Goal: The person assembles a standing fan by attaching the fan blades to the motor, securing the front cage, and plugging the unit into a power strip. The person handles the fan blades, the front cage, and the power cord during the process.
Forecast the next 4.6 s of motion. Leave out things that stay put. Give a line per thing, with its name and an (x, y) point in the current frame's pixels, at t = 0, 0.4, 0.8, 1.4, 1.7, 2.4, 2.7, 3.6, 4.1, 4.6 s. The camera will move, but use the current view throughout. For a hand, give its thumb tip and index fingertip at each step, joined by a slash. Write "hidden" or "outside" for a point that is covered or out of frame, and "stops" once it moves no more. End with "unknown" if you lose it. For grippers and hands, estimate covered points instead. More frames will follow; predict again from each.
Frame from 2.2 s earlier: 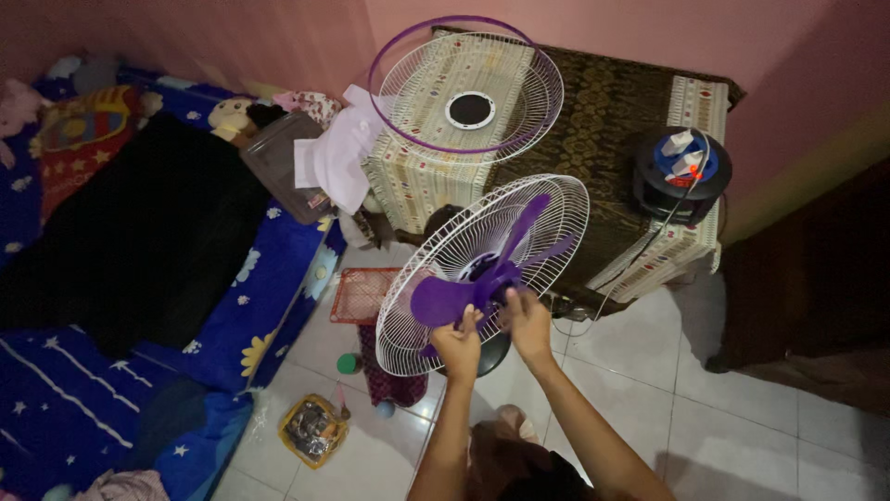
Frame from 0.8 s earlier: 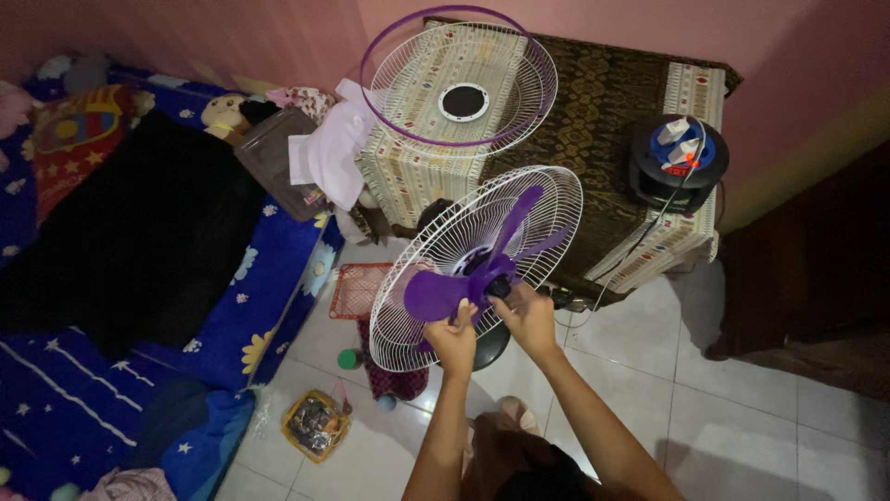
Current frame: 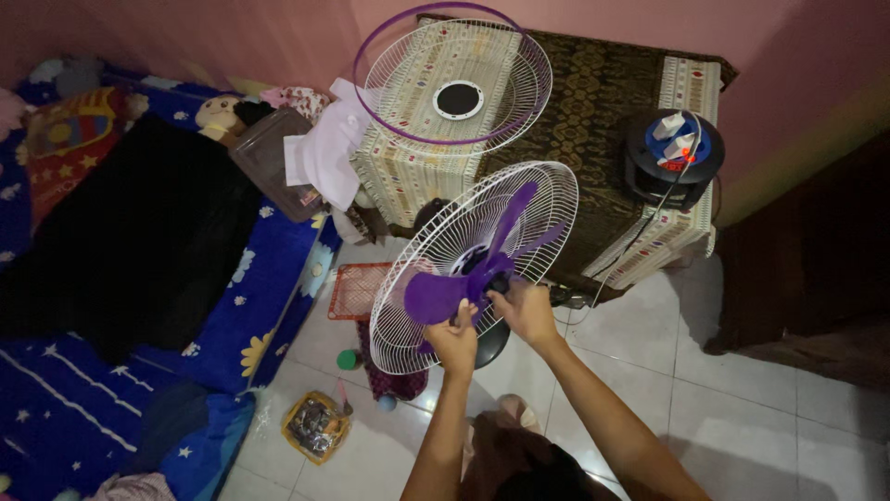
right hand: (491, 293)/(506, 299) (504, 276)/(494, 303) (495, 301)/(514, 299) (505, 277)/(498, 305) (492, 290)/(507, 294) (501, 284)/(491, 310) (497, 283)/(510, 310) (502, 283)/(490, 310) (496, 300)/(516, 308) (507, 280)/(502, 308)

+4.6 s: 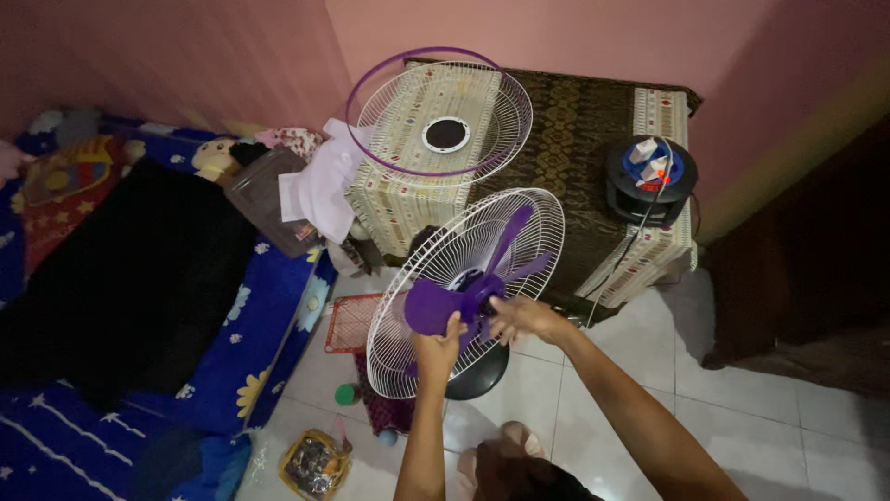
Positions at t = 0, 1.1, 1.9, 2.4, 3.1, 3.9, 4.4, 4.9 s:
purple fan blades: (474, 296) (475, 304) (474, 303) (481, 306) (480, 316) (468, 306) (474, 303) (463, 307)
left hand: (457, 314)/(455, 314) (460, 324)/(458, 324) (487, 369)/(488, 393) (478, 319)/(467, 298) (507, 327)/(490, 290) (475, 338)/(446, 303) (467, 313)/(446, 287) (488, 265)/(482, 236)
right hand: (494, 298)/(492, 326) (485, 324)/(498, 329) (482, 324)/(504, 311) (503, 352)/(502, 311) (527, 333)/(527, 329) (490, 325)/(483, 276) (483, 322)/(471, 293) (496, 233)/(494, 221)

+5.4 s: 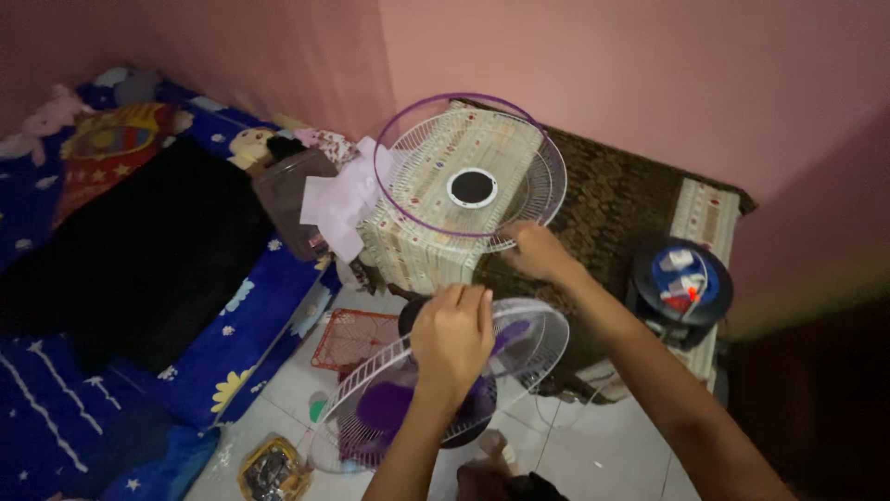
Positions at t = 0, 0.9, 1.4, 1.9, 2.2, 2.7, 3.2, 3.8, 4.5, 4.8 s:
purple rim ring: (464, 164) (464, 164) (467, 190) (434, 185) (430, 143) (500, 417) (418, 418) (429, 401) (434, 396) (426, 399)
left hand: (489, 292)/(480, 292) (490, 293)/(477, 303) (493, 292)/(479, 302) (463, 278)/(452, 269) (378, 278)/(373, 253) (299, 418)/(302, 394) (326, 418)/(319, 403) (318, 399)/(314, 387) (357, 375)/(346, 350) (402, 349)/(410, 333)
right hand: (504, 255)/(497, 231) (496, 271)/(494, 241) (490, 270)/(494, 258) (485, 252)/(481, 243) (467, 316)/(464, 292) (474, 382)/(524, 371) (478, 322)/(487, 283) (500, 311)/(485, 292) (496, 316)/(486, 297) (521, 317)/(506, 293)

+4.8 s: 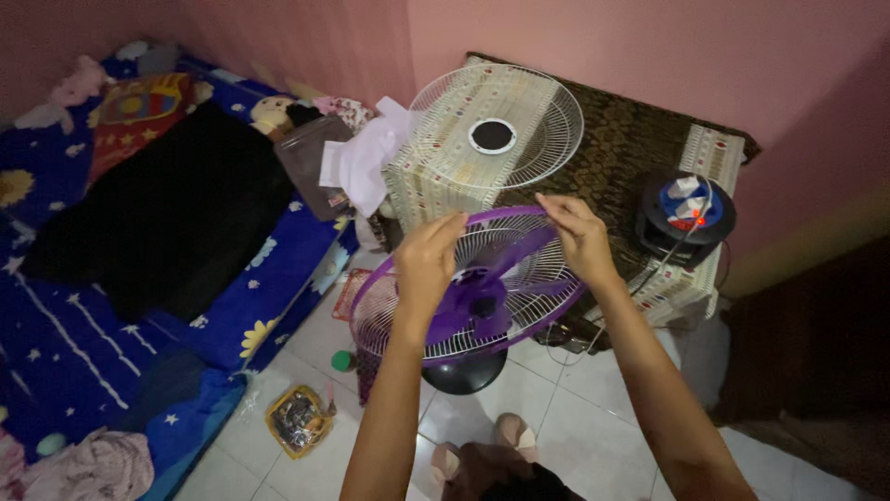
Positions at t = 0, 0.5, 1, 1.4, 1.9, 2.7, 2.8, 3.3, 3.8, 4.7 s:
purple rim ring: (470, 285) (487, 271) (494, 259) (497, 252) (497, 249) (482, 228) (480, 226) (478, 228) (486, 222) (476, 244)
left hand: (453, 233)/(462, 214) (453, 232)/(460, 218) (452, 234)/(458, 223) (461, 236)/(465, 222) (467, 243)/(475, 225) (472, 243)/(479, 223) (473, 242)/(479, 224) (469, 242)/(475, 226) (471, 244)/(477, 226) (459, 252)/(464, 223)
right hand: (552, 223)/(540, 198) (588, 247)/(589, 230) (574, 289)/(583, 282) (569, 293)/(571, 288) (544, 317)/(549, 306) (491, 342)/(495, 329) (490, 341)/(493, 321) (483, 347)/(484, 335) (467, 348)/(471, 333) (467, 343)/(466, 336)

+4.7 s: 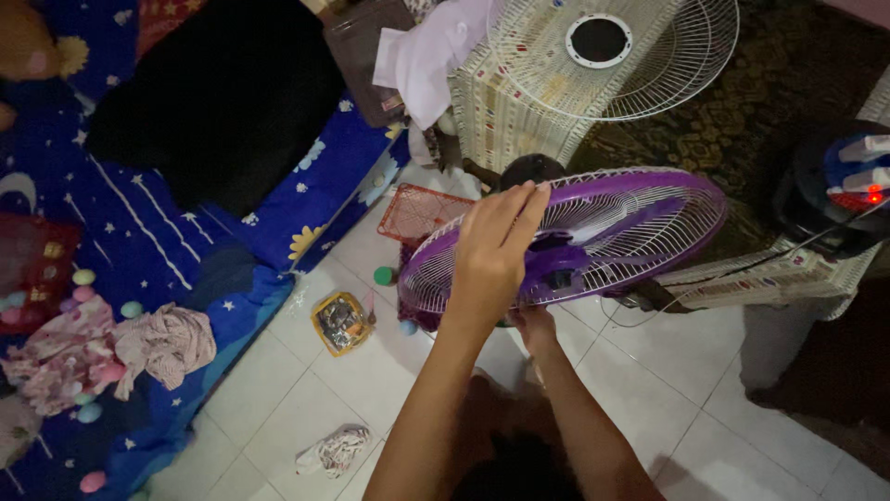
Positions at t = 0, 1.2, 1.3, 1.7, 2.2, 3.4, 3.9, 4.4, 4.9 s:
purple rim ring: (560, 244) (571, 252) (571, 252) (585, 242) (583, 250) (550, 258) (563, 219) (589, 227) (613, 240)
white front fan cage: (599, 39) (599, 39) (599, 39) (599, 39) (629, 26) outside (614, 278) (550, 277) (551, 268)
left hand: (527, 223)/(542, 185) (502, 224)/(518, 199) (505, 224)/(517, 206) (527, 224)/(519, 206) (509, 228)/(513, 220) (489, 192)/(492, 176) (476, 175)/(491, 168) (500, 197)/(495, 178) (513, 208)/(503, 190)
right hand: (516, 292)/(517, 284) (681, 297)/(672, 292) (744, 257)/(747, 256) (636, 140)/(643, 105) (646, 82)/(651, 81) outside (728, 331)/(717, 307) (662, 311)/(647, 302) (667, 286)/(642, 266)

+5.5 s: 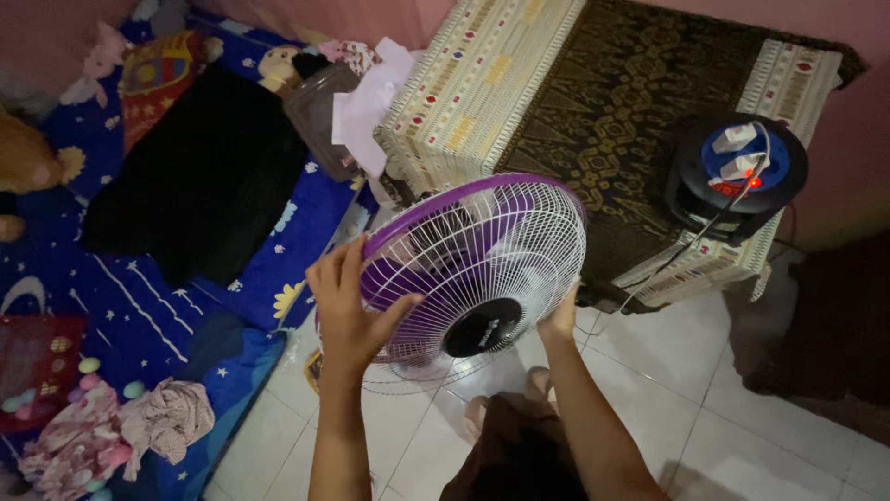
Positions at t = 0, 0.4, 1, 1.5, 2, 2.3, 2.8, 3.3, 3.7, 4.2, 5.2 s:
purple rim ring: (462, 257) (459, 260) (455, 271) (448, 273) (458, 271) (465, 272) (461, 267) stops
left hand: (426, 301)/(362, 238) (424, 302)/(359, 237) (417, 301)/(353, 240) (411, 308)/(359, 234) (348, 237)/(356, 233) (368, 244)/(364, 237) (377, 244)/(370, 238) (377, 237)/(372, 234) stops
right hand: (576, 277)/(555, 262) (575, 288)/(561, 270) (567, 299)/(554, 283) (598, 296)/(572, 269) (586, 291)/(561, 271) (597, 295)/(575, 270) (586, 291)/(556, 265) (577, 295)/(554, 274) (579, 290)/(539, 275) (575, 288)/(527, 288) (559, 303)/(542, 290)

